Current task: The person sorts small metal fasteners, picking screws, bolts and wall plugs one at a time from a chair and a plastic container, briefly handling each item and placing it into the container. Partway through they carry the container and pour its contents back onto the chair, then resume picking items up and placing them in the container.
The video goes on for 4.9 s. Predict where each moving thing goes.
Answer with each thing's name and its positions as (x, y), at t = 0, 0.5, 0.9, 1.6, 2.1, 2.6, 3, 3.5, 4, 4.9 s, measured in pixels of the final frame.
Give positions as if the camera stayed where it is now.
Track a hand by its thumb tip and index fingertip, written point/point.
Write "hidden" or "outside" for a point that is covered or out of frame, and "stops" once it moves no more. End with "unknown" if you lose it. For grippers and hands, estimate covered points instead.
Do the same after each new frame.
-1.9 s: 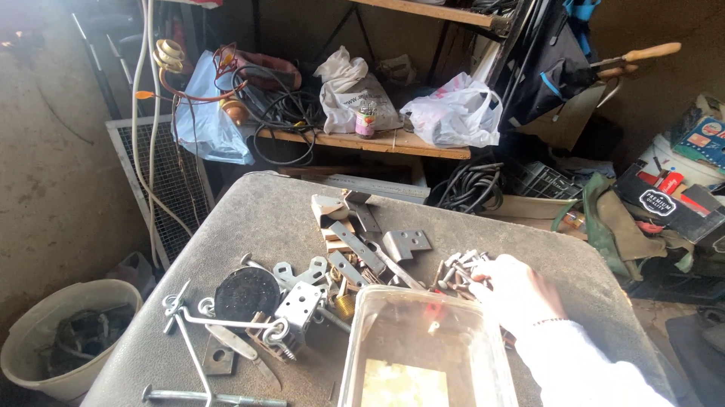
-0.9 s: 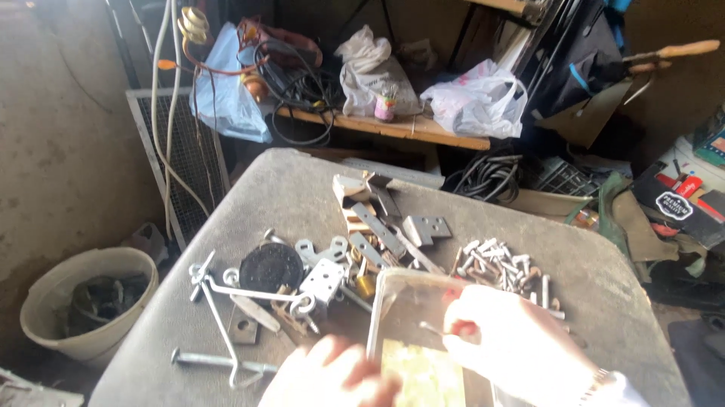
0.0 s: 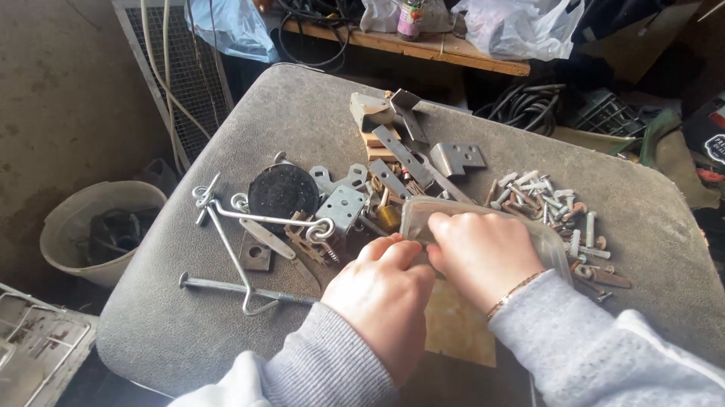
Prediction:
short dark steel bolt: hidden hidden hidden hidden (585, 205) (519, 222) (473, 251) (424, 282) hidden hidden
left hand: (410, 303)/(418, 293) (422, 311)/(425, 311) (458, 287)/(440, 268) (533, 206)/(537, 211) (560, 202)/(573, 199) (505, 229)/(503, 233) (422, 282)/(438, 289) (401, 274)/(408, 217) (392, 271)/(397, 225) (545, 222)/(541, 225)
right hand: (435, 250)/(451, 243) (556, 254)/(554, 261) (579, 255)/(573, 254) (556, 234)/(580, 247) (599, 215)/(598, 214) (516, 227)/(514, 221) (448, 284)/(450, 277) (438, 289)/(426, 274) (423, 287)/(429, 296) (590, 240)/(582, 238)

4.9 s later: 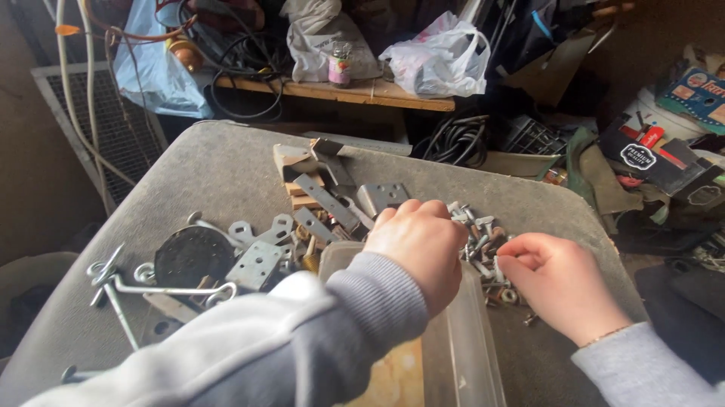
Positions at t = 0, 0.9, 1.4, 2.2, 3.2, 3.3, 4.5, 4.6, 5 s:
small silver screw: hidden hidden (459, 222) outside outside hidden hidden hidden hidden
left hand: (449, 254)/(451, 256) (463, 220)/(478, 207) (443, 225)/(451, 232) outside outside outside (434, 236)/(450, 243) (433, 236)/(448, 240) (424, 217)/(438, 213)
right hand: (503, 263)/(498, 262) (483, 238)/(482, 238) (458, 249)/(454, 257) outside outside outside (466, 239)/(474, 243) (467, 241)/(480, 250) (484, 218)/(487, 233)

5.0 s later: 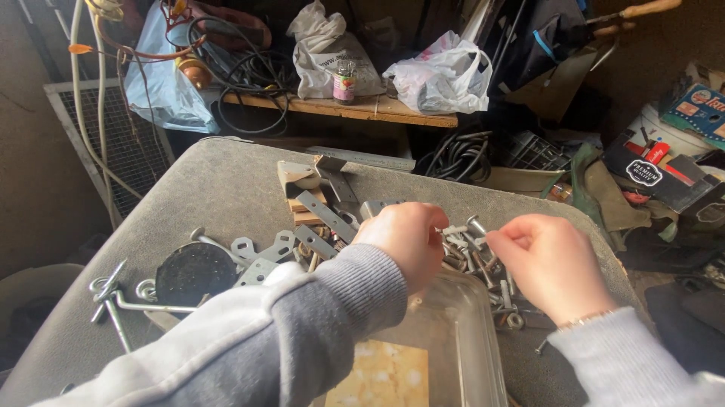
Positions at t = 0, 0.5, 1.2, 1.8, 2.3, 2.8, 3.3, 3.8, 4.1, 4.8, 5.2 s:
silver flat-head bolt: (477, 227) (417, 274) (350, 304) hidden hidden hidden hidden hidden hidden hidden hidden
left hand: (431, 236)/(444, 231) (393, 284)/(402, 283) outside/(368, 385) (385, 377)/(367, 364) (447, 297)/(440, 292) (457, 268)/(465, 273) (466, 277)/(455, 280) (409, 349)/(400, 369) (395, 353)/(388, 364) (411, 322)/(398, 330) (434, 231)/(439, 244)
right hand: (491, 237)/(494, 253) (433, 278)/(430, 286) (373, 310)/(366, 312) (430, 300)/(412, 297) (506, 295)/(491, 289) (502, 275)/(496, 267) (482, 271)/(467, 261) (407, 330)/(387, 347) (416, 339)/(394, 352) (437, 311)/(403, 283) (518, 251)/(507, 245)

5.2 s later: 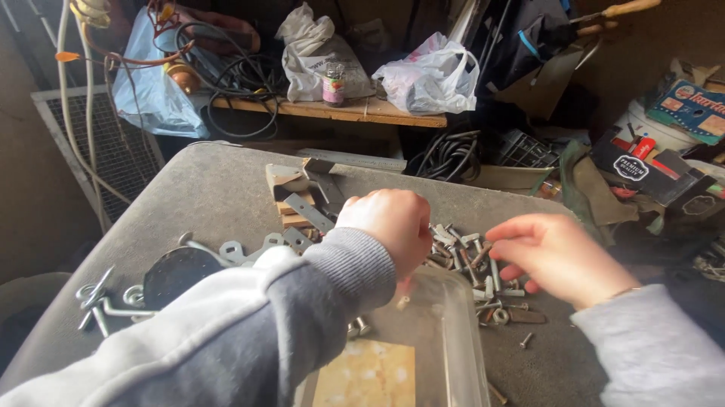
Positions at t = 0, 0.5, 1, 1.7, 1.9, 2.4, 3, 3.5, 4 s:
grey round-head bolt: hidden hidden (462, 241) (431, 303) (407, 332) (392, 337) (373, 343) hidden hidden
dark rusty wide-head bolt: hidden hidden hidden (409, 272) (376, 303) (348, 358) (350, 375) (362, 355) (373, 341)
left hand: (410, 232)/(416, 244) (421, 257)/(424, 243) (413, 251)/(417, 251) (387, 274)/(382, 282) (348, 300)/(350, 306) (307, 354)/(321, 357) (308, 368)/(331, 368) (316, 344)/(348, 349) (349, 322)/(355, 328)
right hand: (494, 249)/(484, 243) (466, 265)/(465, 254) (472, 251)/(474, 248) (434, 281)/(429, 277) (391, 307)/(386, 306) (367, 318)/(371, 316) (392, 344)/(399, 353) (370, 337)/(365, 342) (378, 358)/(380, 347)

